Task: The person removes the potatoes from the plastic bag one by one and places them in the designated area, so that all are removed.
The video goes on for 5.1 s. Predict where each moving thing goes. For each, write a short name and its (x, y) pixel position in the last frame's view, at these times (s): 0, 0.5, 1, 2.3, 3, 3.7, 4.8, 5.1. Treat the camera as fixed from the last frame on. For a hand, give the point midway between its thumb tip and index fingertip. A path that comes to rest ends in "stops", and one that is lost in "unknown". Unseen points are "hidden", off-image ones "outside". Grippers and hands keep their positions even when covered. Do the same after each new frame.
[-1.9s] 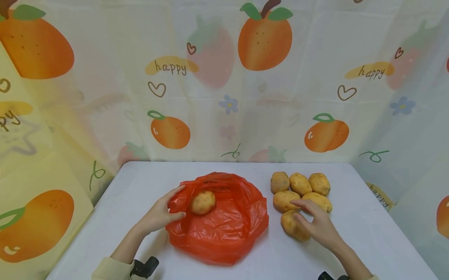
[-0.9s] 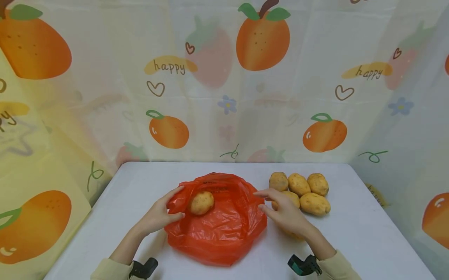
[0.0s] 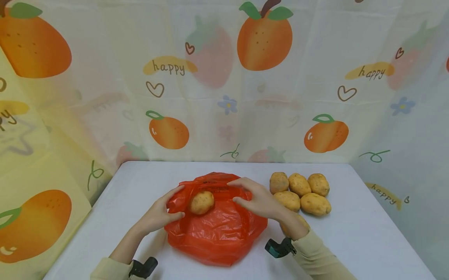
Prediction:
right hand: (226, 192) (215, 190) (204, 192) (202, 194) (201, 196) (199, 198) (200, 197) (203, 195)

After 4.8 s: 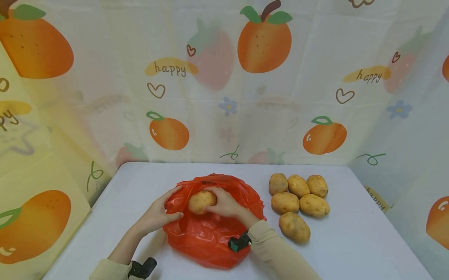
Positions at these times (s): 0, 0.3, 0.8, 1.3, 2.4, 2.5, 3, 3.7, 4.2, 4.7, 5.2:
yellow potato: (202, 202) (205, 201) (208, 199) (213, 197) (238, 193) (240, 194) (256, 197) (281, 202) (300, 207) (314, 213) (321, 218)
right hand: (200, 198) (202, 196) (207, 195) (213, 193) (238, 192) (241, 192) (257, 196) (282, 202) (301, 207) (315, 212) (321, 216)

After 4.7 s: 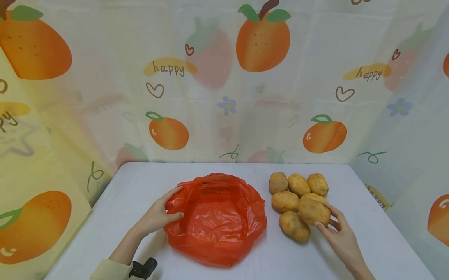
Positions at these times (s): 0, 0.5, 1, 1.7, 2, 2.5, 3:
yellow potato: (314, 212) (321, 217) (326, 222) (324, 226) stops
right hand: (315, 211) (322, 215) (327, 221) (324, 224) stops

